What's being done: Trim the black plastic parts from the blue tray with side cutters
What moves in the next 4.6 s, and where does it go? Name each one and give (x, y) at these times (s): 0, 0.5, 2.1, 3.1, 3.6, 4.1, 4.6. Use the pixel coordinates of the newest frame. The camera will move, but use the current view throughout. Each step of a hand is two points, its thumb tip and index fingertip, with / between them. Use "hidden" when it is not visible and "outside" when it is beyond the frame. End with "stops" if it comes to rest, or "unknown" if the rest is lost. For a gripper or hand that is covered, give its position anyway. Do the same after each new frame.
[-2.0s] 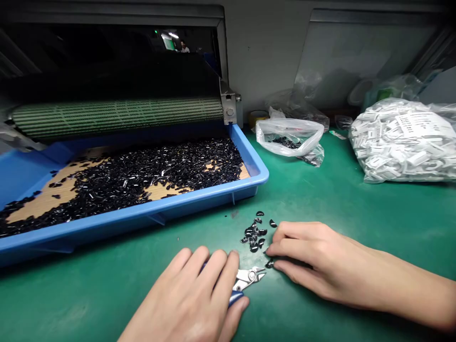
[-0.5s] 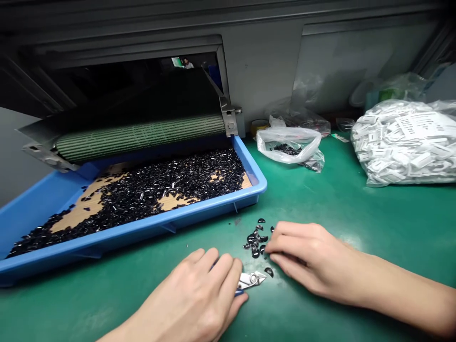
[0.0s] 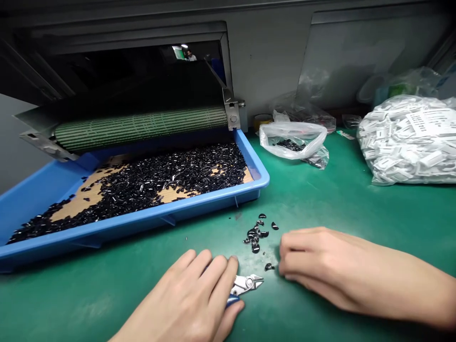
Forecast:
blue-handled side cutters: (240, 286) (250, 289) (256, 285) (260, 295) (255, 277) (263, 277) (268, 275)
small black crescent plastic part: (268, 262) (274, 284) (277, 282) (276, 261) stops
small black crescent plastic part: (274, 225) (274, 225) (274, 225) (276, 236) (287, 266) (287, 270) (287, 271)
left hand: (239, 297)/(239, 266) (251, 294)/(250, 266) (258, 296)/(249, 273) (260, 312)/(255, 273) (254, 290)/(252, 255) (267, 287)/(261, 255) (272, 287)/(260, 266)
right hand: (286, 278)/(295, 288) (280, 287)/(294, 296) (286, 285)/(294, 299) (281, 238)/(280, 243) (291, 264)/(295, 274) (291, 272)/(303, 279) (290, 271)/(303, 282)

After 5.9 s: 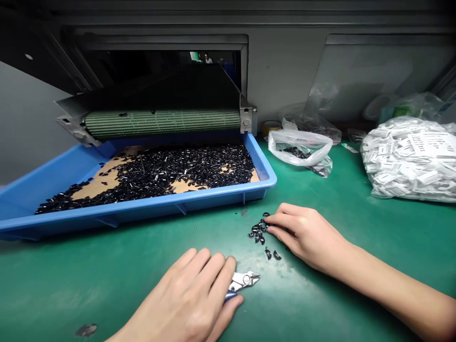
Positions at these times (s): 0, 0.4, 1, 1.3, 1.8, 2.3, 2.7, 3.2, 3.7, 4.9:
blue-handled side cutters: (237, 282) (232, 284) (239, 290) (240, 289) (245, 289) (243, 286) (229, 276) (224, 282) (221, 280) (235, 270)
small black crescent plastic part: (264, 224) (265, 242) (266, 281) stops
left hand: (241, 291)/(237, 271) (231, 292)/(228, 279) (242, 304)/(234, 288) (242, 298)/(234, 283) (248, 303)/(242, 277) (242, 292)/(233, 280) (220, 285)/(223, 273) (219, 292)/(219, 274) (216, 297)/(219, 268) (230, 281)/(228, 269)
right hand: (271, 228)/(266, 227) (275, 245)/(273, 254) (279, 288)/(279, 299) (280, 288)/(280, 297) (282, 293)/(285, 308) (275, 261)/(279, 275) (266, 238)/(266, 246) (262, 238)/(264, 246) (266, 233)/(264, 243) (263, 266)/(259, 277)

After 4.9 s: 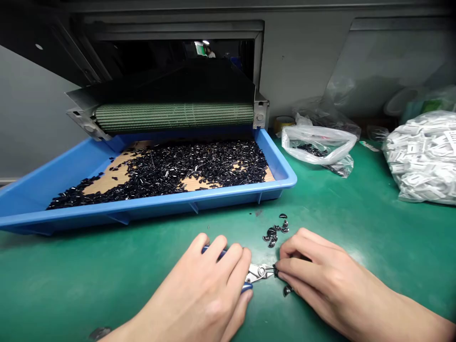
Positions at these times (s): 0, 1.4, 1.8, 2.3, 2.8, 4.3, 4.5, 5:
blue-handled side cutters: (253, 274) (242, 263) (243, 250) (248, 257) (252, 254) (243, 247) (242, 244) (248, 248)
small black crescent plastic part: hidden (269, 242) (268, 253) (270, 256) (270, 257) (271, 261) stops
left hand: (250, 286)/(245, 272) (241, 273)/(233, 263) (242, 259)/(236, 249) (247, 268)/(244, 251) (253, 264)/(250, 243) (243, 256)/(242, 238) (242, 252)/(241, 234) (249, 257)/(247, 238)
right hand: (284, 271)/(280, 283) (277, 243)/(273, 250) (277, 250)/(272, 259) (276, 254)/(273, 262) (277, 252)/(272, 265) (275, 244)/(275, 253) (277, 244)/(277, 255) (275, 244)/(276, 259)

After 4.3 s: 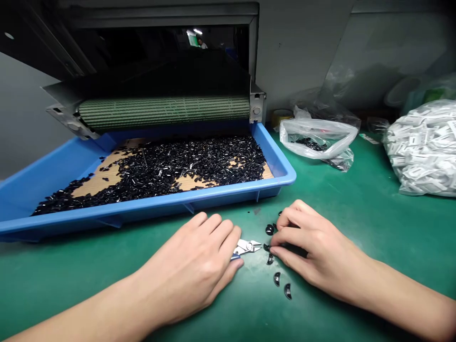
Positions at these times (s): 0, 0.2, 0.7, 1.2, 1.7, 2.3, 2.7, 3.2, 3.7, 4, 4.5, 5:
blue-handled side cutters: (241, 248) (240, 245) (246, 249) (250, 248) (244, 250) (250, 244) (254, 242) (260, 241) (248, 247) (244, 248) (255, 300) (284, 300)
small black crescent plastic part: hidden hidden hidden hidden hidden hidden hidden hidden (283, 226) (286, 224) (296, 256) (309, 300)
left hand: (241, 258)/(240, 238) (240, 253)/(239, 234) (248, 258)/(245, 238) (249, 256)/(237, 248) (245, 261)/(239, 243) (253, 255)/(249, 235) (255, 253)/(247, 236) (256, 247)/(244, 240) (245, 257)/(244, 240) (241, 258)/(240, 240) (255, 315)/(251, 279) (281, 305)/(271, 284)
right hand: (274, 244)/(274, 253) (276, 244)/(276, 255) (274, 245)/(276, 260) (277, 245)/(274, 261) (279, 237)/(277, 242) (276, 241)/(268, 245) (276, 241)/(268, 247) (285, 236)/(278, 250) (287, 227)/(288, 233) (292, 227)/(289, 234) (329, 305)/(341, 323) (313, 306)/(332, 315)

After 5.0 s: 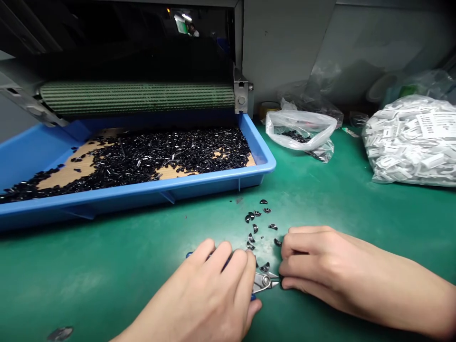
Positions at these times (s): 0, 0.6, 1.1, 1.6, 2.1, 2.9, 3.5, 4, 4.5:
blue-handled side cutters: (258, 283) (262, 285) (240, 274) (239, 231) (254, 219) (261, 218) (223, 217) (232, 228) (248, 223)
small black crescent plastic part: hidden hidden hidden hidden hidden hidden (256, 213) (264, 217) (267, 218)
left hand: (254, 287)/(247, 270) (257, 287)/(241, 282) (237, 284)/(227, 268) (238, 239)/(237, 221) (255, 228)/(249, 214) (260, 223)/(248, 217) (220, 227)/(224, 210) (227, 235)/(229, 223) (246, 231)/(246, 214)
right hand: (284, 286)/(301, 293) (289, 277)/(297, 298) (288, 219)/(284, 227) (278, 218)/(275, 223) (278, 217)/(271, 219) (278, 217)/(271, 225) (263, 216)/(254, 215) (273, 218)/(263, 225) (272, 220)/(266, 225)

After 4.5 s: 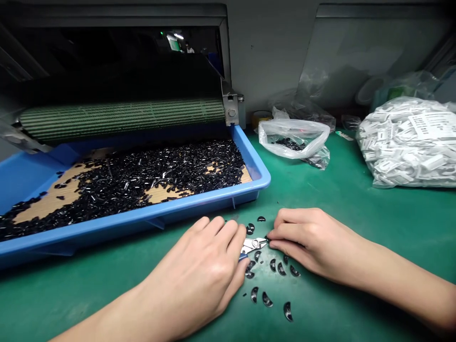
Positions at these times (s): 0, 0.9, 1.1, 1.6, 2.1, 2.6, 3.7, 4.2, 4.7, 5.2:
blue-handled side cutters: (247, 247) (238, 254) (225, 248) (226, 248) (230, 245) (233, 243) (228, 234) (228, 248) (234, 249) (239, 250)
small black crescent plastic part: hidden (251, 230) (251, 230) (250, 243) (251, 239) (254, 238) hidden hidden hidden hidden
small black crescent plastic part: hidden hidden hidden hidden hidden hidden (258, 235) (252, 250) stops
left hand: (245, 258)/(245, 236) (236, 264)/(228, 256) (218, 259)/(222, 243) (219, 260)/(223, 241) (223, 254)/(230, 234) (228, 253)/(232, 233) (227, 243)/(223, 234) (228, 258)/(230, 236) (232, 259)/(226, 248) (233, 257)/(225, 251)
right hand: (273, 242)/(268, 247) (281, 258)/(280, 260) (263, 234)/(255, 235) (254, 236)/(251, 242) (260, 241)/(249, 241) (259, 238)/(250, 239) (263, 231)/(254, 235) (257, 247)/(255, 250) (258, 246)/(254, 258) (260, 242)/(253, 253)

